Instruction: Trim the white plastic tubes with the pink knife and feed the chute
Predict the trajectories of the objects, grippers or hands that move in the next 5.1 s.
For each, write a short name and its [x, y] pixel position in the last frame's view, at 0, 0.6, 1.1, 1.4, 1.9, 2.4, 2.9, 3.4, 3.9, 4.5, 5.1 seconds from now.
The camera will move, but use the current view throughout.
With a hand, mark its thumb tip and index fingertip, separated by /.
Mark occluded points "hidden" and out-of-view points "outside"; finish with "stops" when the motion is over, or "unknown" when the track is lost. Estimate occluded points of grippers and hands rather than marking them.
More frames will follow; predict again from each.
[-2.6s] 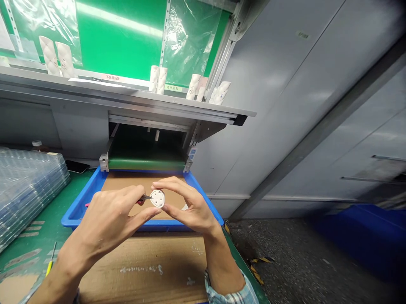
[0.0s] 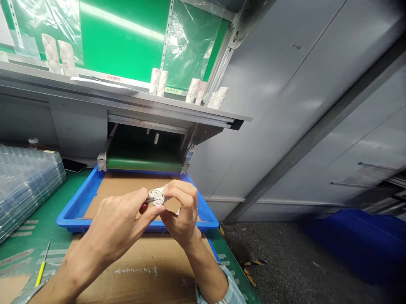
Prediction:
pink knife: [145, 205] [137, 200] [126, 197] hidden hidden hidden [131, 191] [117, 197] [125, 206] [130, 198] [139, 194]
white plastic tube: [157, 197] [155, 193] [156, 191] [158, 190] [158, 190] [156, 191] [157, 191] [152, 197] [150, 193] [163, 187] [157, 191]
left hand: [159, 201]/[142, 214] [152, 197]/[148, 199] [145, 193]/[123, 205] [142, 190]/[151, 179] [143, 193]/[155, 179] [143, 194]/[154, 183] [141, 191]/[151, 179] [142, 188]/[153, 182] [150, 203]/[157, 178] [149, 199]/[144, 184] [158, 198]/[138, 201]
right hand: [158, 201]/[162, 191] [149, 201]/[152, 182] [152, 195]/[156, 179] [154, 195]/[158, 183] [156, 193]/[160, 183] [156, 194]/[159, 185] [154, 196]/[158, 184] [149, 201]/[151, 190] [158, 202]/[162, 175] [161, 191]/[162, 168] [150, 199]/[153, 183]

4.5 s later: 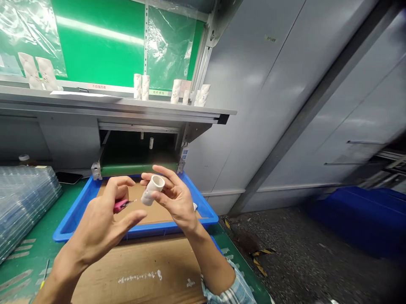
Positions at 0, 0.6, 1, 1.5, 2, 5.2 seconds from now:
pink knife: [121, 205] [130, 200] [131, 200] [134, 204] [135, 217] hidden
white plastic tube: [153, 190] [147, 195] [146, 196] [145, 196] [150, 198] hidden
white plastic tube: [151, 144] [151, 144] [151, 144] [151, 144] [151, 144] [148, 184]
left hand: [140, 203]/[135, 189] [148, 202]/[130, 207] [146, 201]/[131, 205] [145, 202]/[129, 213] [150, 211]/[152, 196] unknown
right hand: [150, 195]/[151, 171] [141, 203]/[142, 187] [142, 205]/[141, 188] [142, 203]/[140, 189] [151, 181]/[143, 182] [147, 190]/[145, 181]

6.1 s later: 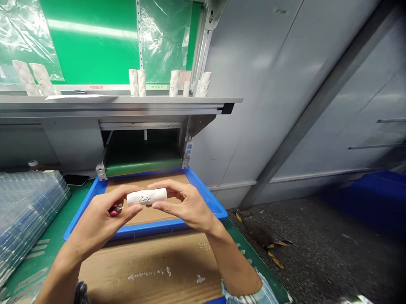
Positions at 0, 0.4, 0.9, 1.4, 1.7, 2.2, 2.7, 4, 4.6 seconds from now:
pink knife: [116, 209] [111, 216] [112, 226] [114, 230] [113, 227] stops
left hand: [140, 204]/[142, 194] [139, 208]/[140, 192] [134, 210]/[146, 191] [132, 210]/[147, 191] [134, 209]/[144, 190] [133, 209]/[145, 191] [132, 210]/[147, 192] [131, 209]/[143, 192] [134, 211]/[144, 193]
right hand: [149, 208]/[146, 189] [151, 211]/[144, 190] [164, 204]/[146, 192] [169, 192]/[148, 195] [165, 198]/[146, 193] [165, 204]/[146, 193] [167, 206]/[147, 196] [161, 207]/[144, 195] [166, 191]/[145, 196]

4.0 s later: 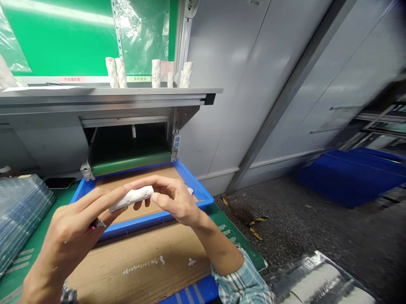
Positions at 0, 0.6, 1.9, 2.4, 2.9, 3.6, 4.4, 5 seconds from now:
pink knife: [96, 224] [97, 223] [97, 223] [99, 203] [119, 200] [120, 201] [122, 202] [99, 209]
left hand: [117, 205]/[129, 187] [121, 208]/[130, 188] [120, 208]/[129, 189] [116, 206]/[119, 180] [126, 202]/[123, 185] [127, 201]/[126, 186] [128, 204]/[125, 191] [126, 198]/[126, 187]
right hand: [148, 199]/[130, 190] [151, 184]/[130, 191] [154, 198]/[130, 191] [138, 198]/[132, 184] [141, 197]/[134, 187] [141, 198]/[132, 190] [142, 200]/[133, 191] [134, 204]/[131, 180]

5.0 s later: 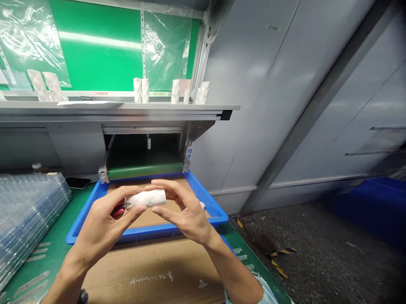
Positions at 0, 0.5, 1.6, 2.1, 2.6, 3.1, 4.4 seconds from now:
pink knife: [119, 210] [119, 207] [133, 196] [137, 206] [138, 208] stops
white plastic tube: [147, 199] [147, 199] [153, 197] [149, 203] [150, 203] [151, 204] [149, 209]
left hand: [144, 203]/[143, 192] [144, 207]/[144, 195] [132, 195]/[132, 207] [149, 208]/[134, 215] [150, 209]/[131, 219] [150, 210]/[134, 222] [152, 214]/[134, 213]
right hand: [151, 209]/[151, 186] [153, 208]/[152, 184] [152, 201]/[147, 190] [149, 206]/[147, 197] [153, 203]/[149, 197] [154, 202]/[151, 197] [151, 210]/[136, 195]

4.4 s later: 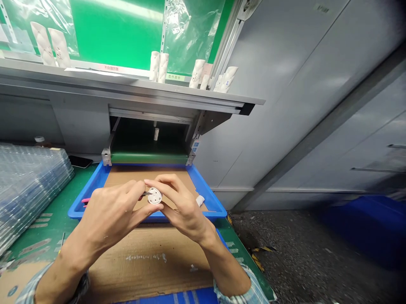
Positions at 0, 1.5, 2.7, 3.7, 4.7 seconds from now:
pink knife: [143, 195] [141, 201] hidden [146, 187] [136, 195]
white plastic tube: [155, 196] [152, 194] [158, 189] stops
left hand: [158, 201]/[139, 197] [157, 204]/[140, 203] [146, 193]/[157, 180] [147, 193]/[144, 189] [149, 192]/[142, 195]
right hand: [156, 197]/[144, 180] [152, 201]/[146, 185] [156, 194]/[160, 182] [157, 191]/[156, 184] [158, 191]/[157, 185]

